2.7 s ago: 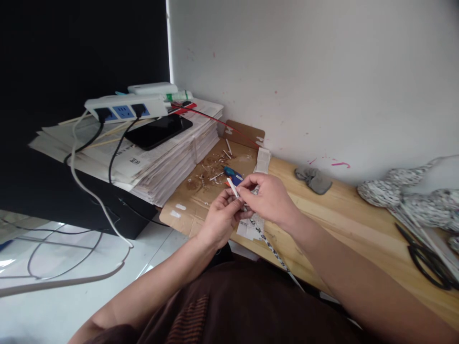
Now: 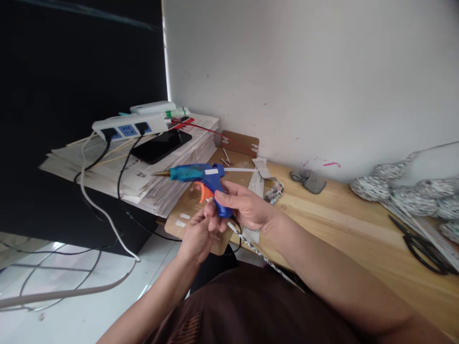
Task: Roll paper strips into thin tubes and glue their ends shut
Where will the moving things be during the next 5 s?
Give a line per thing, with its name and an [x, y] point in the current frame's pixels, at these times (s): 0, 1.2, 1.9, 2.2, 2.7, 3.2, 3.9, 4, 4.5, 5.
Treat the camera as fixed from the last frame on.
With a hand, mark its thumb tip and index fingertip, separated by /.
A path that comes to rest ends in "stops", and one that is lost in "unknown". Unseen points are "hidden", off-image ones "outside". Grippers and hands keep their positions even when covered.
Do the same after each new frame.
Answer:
thin rolled newspaper tube: [260, 253] [262, 241] [260, 240] [258, 239] [253, 242] [245, 248] [250, 247] [254, 247] [256, 217] [298, 255]
blue hot glue gun: [209, 178] [266, 194] [265, 195] [264, 196] [253, 177] [229, 183] [223, 190] stops
left hand: [218, 210]/[215, 210] [228, 196]/[228, 195] [226, 197]/[227, 196] [224, 198]/[224, 197] [215, 201]/[215, 201] [203, 210]/[201, 207] [209, 210]/[208, 206] [213, 208]/[212, 204] [242, 202]/[240, 198] [251, 207]/[248, 205]
right hand: [216, 192]/[211, 192] [258, 208]/[255, 208] [256, 208]/[255, 206] [256, 209]/[256, 206] [248, 181]/[250, 189] [227, 186]/[215, 194] [222, 195]/[216, 211] [224, 203]/[221, 215] [254, 218]/[254, 220] [258, 222]/[260, 227]

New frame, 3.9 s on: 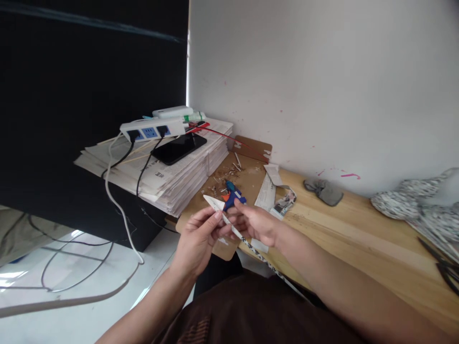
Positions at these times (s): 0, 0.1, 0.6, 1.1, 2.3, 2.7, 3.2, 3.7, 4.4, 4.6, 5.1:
thin rolled newspaper tube: [261, 257] [265, 257] [268, 226] [313, 272] [259, 231] [228, 246] [285, 247] [252, 198] [260, 208] [258, 198] [211, 227]
left hand: [222, 215]/[220, 210] [226, 213]/[224, 209] [255, 210]/[253, 205] [264, 215]/[261, 212] [242, 230]/[240, 219] [208, 241]/[208, 232] [183, 230]/[184, 227] [174, 230]/[175, 228] [177, 229]/[177, 230] [180, 229]/[176, 232] [178, 226]/[183, 225]
right hand: [234, 200]/[227, 216] [236, 208]/[232, 220] [267, 226]/[266, 228] [271, 231]/[272, 237] [261, 234]/[264, 247] [231, 248]/[237, 257] [214, 235]/[209, 234] [197, 222]/[193, 221] [196, 223]/[194, 224] [198, 225]/[195, 228] [212, 228]/[209, 229]

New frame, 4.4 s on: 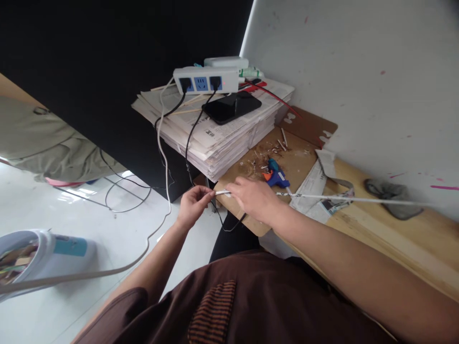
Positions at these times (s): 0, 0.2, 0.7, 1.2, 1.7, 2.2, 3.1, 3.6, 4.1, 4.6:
thin rolled newspaper tube: [312, 197] [314, 185] [257, 202] [392, 315] outside outside outside outside outside hidden
left hand: [215, 193]/[213, 194] [217, 194]/[212, 196] [220, 191]/[223, 192] [308, 212]/[303, 209] [360, 226]/[352, 222] [375, 213]/[365, 214] [381, 220]/[365, 207] [355, 213]/[339, 206] [331, 218]/[317, 212] [336, 223]/[322, 213]
right hand: [234, 193]/[231, 193] [237, 195]/[231, 197] [259, 203]/[253, 203] [314, 229]/[302, 230] [362, 255]/[338, 260] [384, 266]/[361, 274] [414, 290]/[377, 284] outside outside outside

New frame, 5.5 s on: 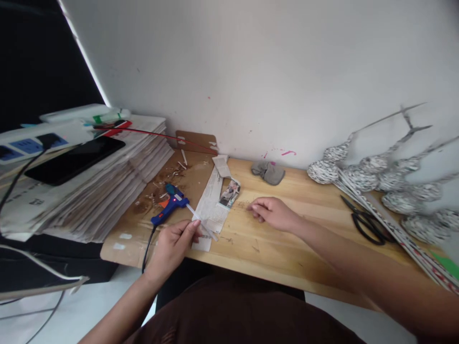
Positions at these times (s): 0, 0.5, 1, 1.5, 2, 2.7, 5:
long newspaper strip with photo: [229, 195] [229, 195] [229, 195] [229, 195] [228, 198] [245, 203] [308, 200]
left hand: [198, 225]/[200, 236] [232, 203]/[235, 196] [260, 173]/[257, 175] [267, 170]/[263, 172] [238, 182]/[224, 190] [254, 210]/[255, 199] unknown
right hand: [252, 206]/[249, 211] [270, 175]/[268, 178] [268, 174]/[266, 175] [270, 171]/[269, 173] [279, 164]/[279, 165] [257, 167]/[252, 186] [323, 150]/[320, 151]

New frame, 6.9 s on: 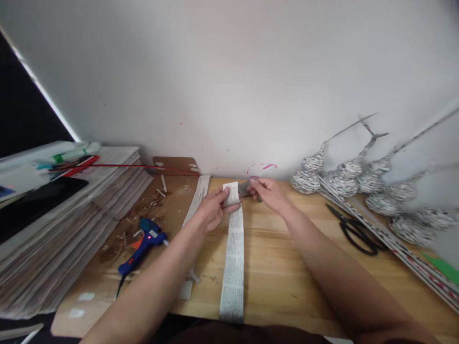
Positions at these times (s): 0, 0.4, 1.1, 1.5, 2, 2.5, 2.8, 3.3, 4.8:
long newspaper strip with photo: [235, 250] [233, 254] [227, 257] [229, 256] [235, 255] [243, 257] [235, 255] [232, 256] [230, 256]
left hand: [230, 190]/[235, 191] [235, 196]/[239, 199] [240, 199]/[244, 203] [243, 203]/[245, 204] [246, 208]/[249, 210] [243, 206]/[248, 206] [241, 201]/[244, 202] [245, 205]/[246, 207] [245, 206]/[250, 209]
right hand: [251, 182]/[249, 190] [254, 190]/[252, 192] [242, 202]/[237, 206] [248, 199]/[243, 201] [250, 196]/[239, 201] [240, 212]/[239, 214] [255, 194]/[258, 202] [258, 194]/[257, 195] [250, 204]/[247, 206]

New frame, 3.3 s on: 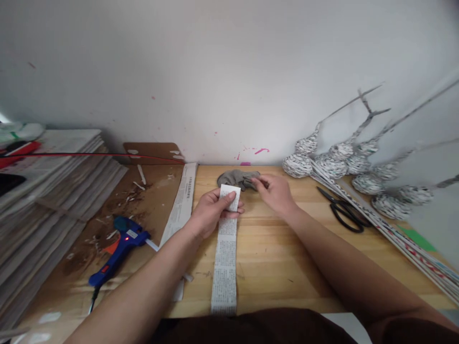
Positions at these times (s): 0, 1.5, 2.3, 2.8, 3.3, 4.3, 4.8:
left hand: [238, 194]/[238, 195] [238, 195]/[242, 198] [243, 201]/[242, 201] [242, 199]/[242, 199] [243, 200]/[243, 202] [246, 202]/[242, 204] [245, 205]/[244, 205]
right hand: [251, 181]/[249, 181] [243, 192]/[239, 195] [242, 190]/[249, 196] [244, 194]/[236, 194] [241, 193]/[240, 195] [239, 193]/[241, 200] [238, 193]/[240, 199]

